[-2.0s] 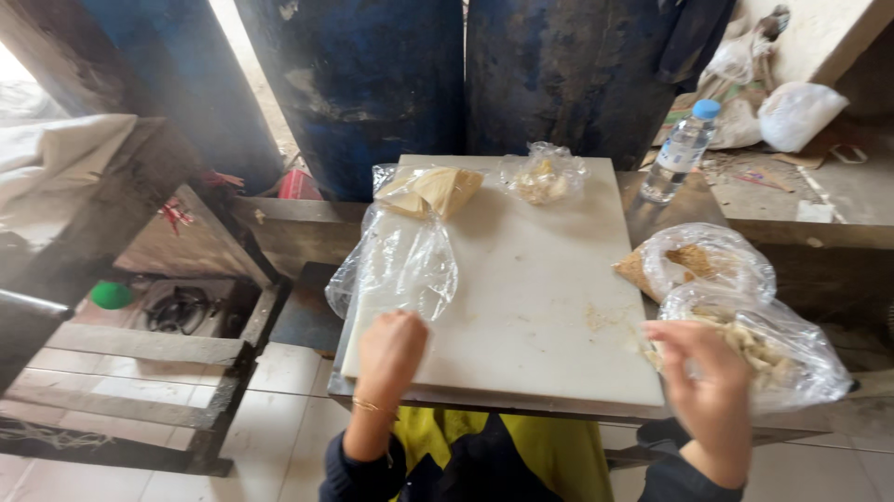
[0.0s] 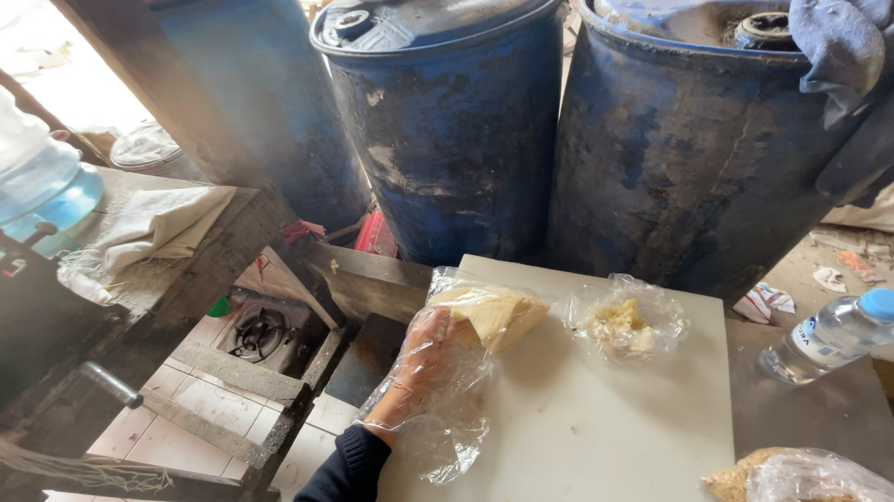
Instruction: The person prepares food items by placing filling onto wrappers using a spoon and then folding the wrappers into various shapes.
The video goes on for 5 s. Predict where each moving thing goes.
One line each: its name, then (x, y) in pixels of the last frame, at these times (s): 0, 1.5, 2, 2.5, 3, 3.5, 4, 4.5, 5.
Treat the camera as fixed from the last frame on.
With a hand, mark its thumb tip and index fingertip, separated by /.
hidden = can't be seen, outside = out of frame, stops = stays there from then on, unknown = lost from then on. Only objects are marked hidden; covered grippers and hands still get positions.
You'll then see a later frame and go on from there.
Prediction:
small stack of triangular wrappers: hidden outside (643, 497) (572, 457) (568, 441) (515, 401) (506, 394) stops
thin triangular wrapper: hidden hidden hidden hidden hidden hidden (517, 388) (612, 401) (581, 419)
left hand: (450, 323)/(448, 313) outside (553, 442)/(554, 408) (556, 470)/(566, 441) (548, 463)/(551, 438) (489, 424)/(502, 412) (491, 422)/(505, 411) (515, 428)/(518, 414) (512, 429)/(511, 415)

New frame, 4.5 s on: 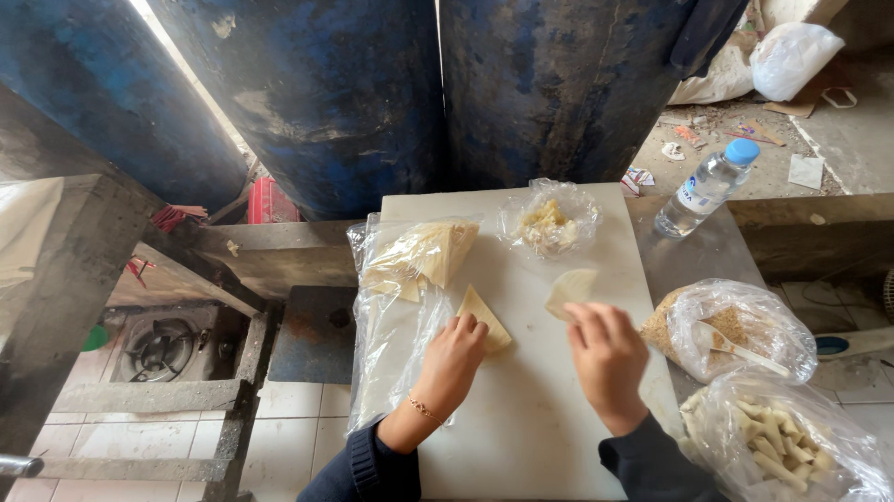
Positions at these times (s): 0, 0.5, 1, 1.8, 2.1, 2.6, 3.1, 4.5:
thin triangular wrapper: (570, 293) (542, 320) stops
thin triangular wrapper: hidden hidden hidden hidden (478, 303) (512, 363) (518, 367) (526, 362)
thin triangular wrapper: hidden hidden hidden hidden (475, 303) (508, 363) (514, 370) (516, 369)
left hand: (482, 350)/(481, 336) (478, 352)/(474, 340) (470, 349)/(473, 344) (469, 343)/(475, 331) (467, 315)/(466, 312) (510, 354)/(511, 347) (515, 352)/(520, 354) (511, 342)/(509, 359)
right hand: (568, 322)/(567, 311) (547, 353)/(543, 339) (540, 357)/(540, 343) (521, 374)/(507, 339) (517, 379)/(498, 344) (521, 358)/(527, 331) (528, 356)/(529, 331) (548, 346)/(552, 331)

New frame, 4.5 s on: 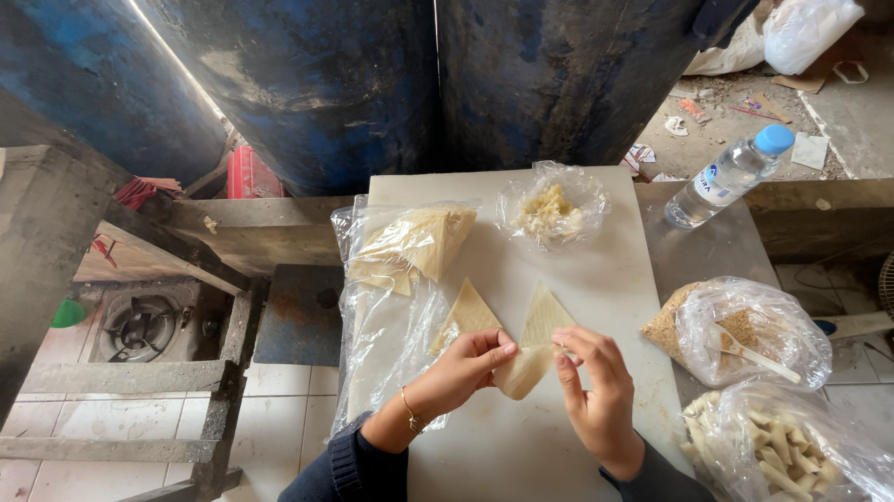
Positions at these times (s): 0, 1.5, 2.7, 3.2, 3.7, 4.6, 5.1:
thin triangular wrapper: (528, 367) (559, 359) (554, 341) (550, 355) (560, 348) stops
thin triangular wrapper: (517, 374) (500, 355) (505, 342) (523, 361) (542, 382) (568, 386) (553, 392)
left hand: (511, 344)/(509, 361) (489, 341)/(500, 327) (506, 359)/(516, 352) (511, 365)/(530, 344) (540, 387)/(530, 372) (536, 408)/(546, 404) (530, 394)/(533, 380)
right hand: (554, 352)/(559, 337) (567, 346)/(564, 331) (573, 359)/(572, 353) (588, 383)/(563, 355) (556, 389)/(552, 367) (602, 384)/(605, 373) (590, 390)/(595, 368)

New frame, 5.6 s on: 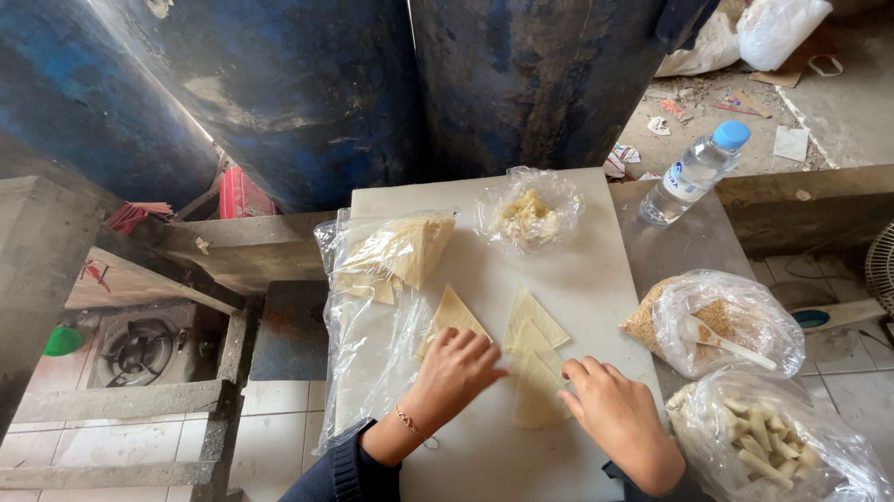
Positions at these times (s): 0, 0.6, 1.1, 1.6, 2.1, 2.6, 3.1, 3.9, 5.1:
thin triangular wrapper: hidden hidden hidden hidden hidden hidden (465, 321) (469, 343) (504, 379)
thin triangular wrapper: hidden hidden hidden hidden hidden hidden hidden (468, 340) (498, 374)
thin triangular wrapper: hidden hidden hidden hidden hidden hidden hidden (467, 343) (498, 377)
left hand: (499, 372)/(488, 358) (448, 359)/(452, 349) (475, 350)/(468, 341) (471, 343)/(467, 342) (463, 338)/(466, 324) (468, 338)/(466, 338) (459, 328)/(460, 310) (443, 324)/(449, 311) (486, 348)/(490, 340)
right hand: (563, 395)/(568, 370) (553, 400)/(557, 373) (551, 400)/(555, 370) (548, 403)/(550, 373) (543, 405)/(544, 368) (513, 376)/(488, 343) (505, 371)/(492, 349) (502, 359)/(506, 319) (520, 369)/(514, 359)

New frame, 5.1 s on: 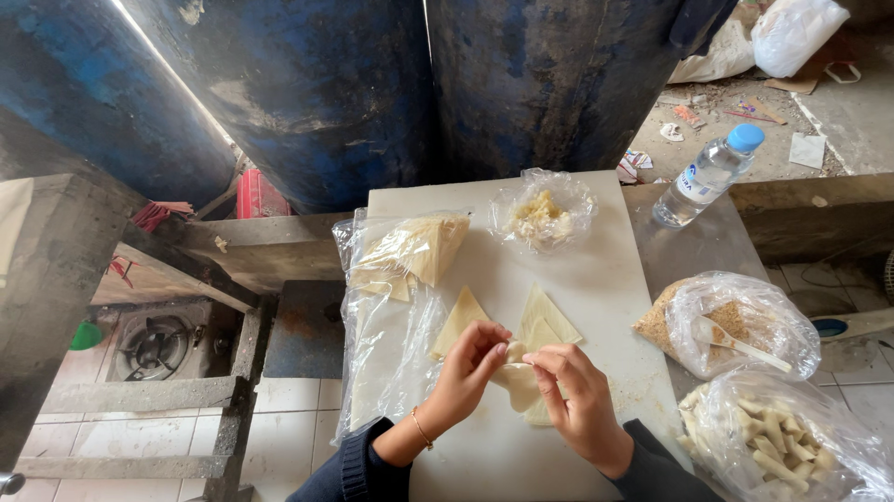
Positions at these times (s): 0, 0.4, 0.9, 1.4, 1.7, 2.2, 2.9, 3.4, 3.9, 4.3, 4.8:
thin triangular wrapper: (520, 378) (510, 372) (554, 405) (551, 377) (502, 363) (563, 423) (556, 429) stops
thin triangular wrapper: (513, 374) (459, 329) (449, 286) (431, 316) (431, 316) (431, 316) (431, 316) (431, 316) (442, 308) (446, 304) (456, 318)
thin triangular wrapper: (513, 376) (459, 332) (449, 289) (430, 320) (430, 320) (430, 320) (430, 320) (430, 320) (436, 312) (442, 308) (458, 337)
left hand: (501, 347)/(505, 340) (436, 306)/(442, 298) (459, 306)/(460, 298) (515, 423)/(517, 387) (483, 387)/(477, 381) (547, 453)/(539, 446) (534, 391)/(529, 378) (539, 383)/(537, 368) (499, 351)/(492, 342) (446, 337)/(439, 331) (439, 314)/(432, 307)
right hand: (536, 367)/(530, 357) (551, 390)/(549, 389) (571, 380)/(575, 377) (557, 378)/(551, 366) (529, 371)/(521, 361) (602, 433)/(578, 413) (605, 453)/(601, 439) (605, 459)/(606, 445) (606, 462)/(607, 444) (600, 450)/(601, 437) (593, 445)/(595, 432)

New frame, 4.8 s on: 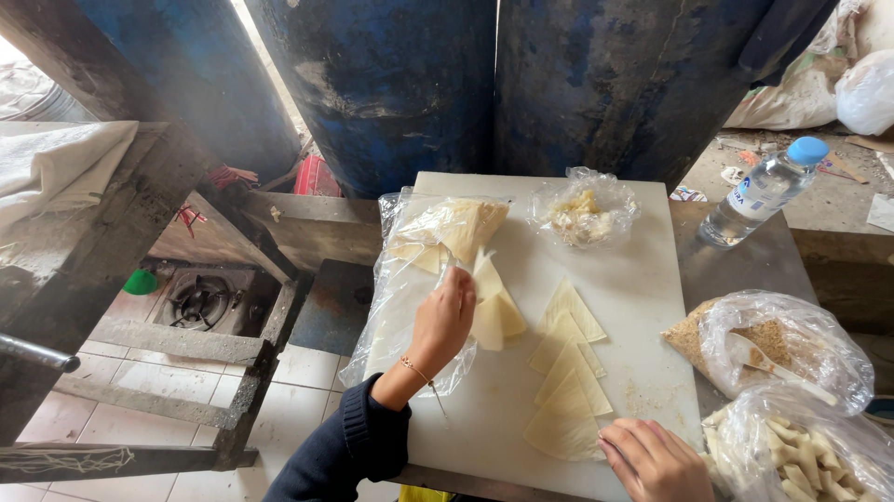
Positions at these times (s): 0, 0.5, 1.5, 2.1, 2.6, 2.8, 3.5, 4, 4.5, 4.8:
thin triangular wrapper: (486, 307) (475, 325) (468, 333) (509, 389) (421, 347) (486, 445) (562, 448) (566, 452) (572, 440) (570, 433)
thin triangular wrapper: (486, 321) (472, 331) (465, 336) (470, 385) (455, 395) stops
left hand: (473, 287)/(467, 280) (479, 314)/(475, 293) (477, 301)/(466, 311) (479, 363)/(486, 351) (426, 366)/(424, 347) (494, 439)/(499, 410) (558, 488)/(573, 436) (540, 457)/(548, 417) outside/(560, 478) (553, 488)/(551, 482)
right hand: (605, 444)/(609, 431) (603, 443)/(607, 429) (603, 445)/(606, 430) (590, 454)/(593, 441) (582, 466)/(582, 451) (580, 473)/(581, 444) (590, 449)/(590, 435) (608, 485)/(612, 471) (602, 472)/(610, 439) (602, 456)/(610, 448)

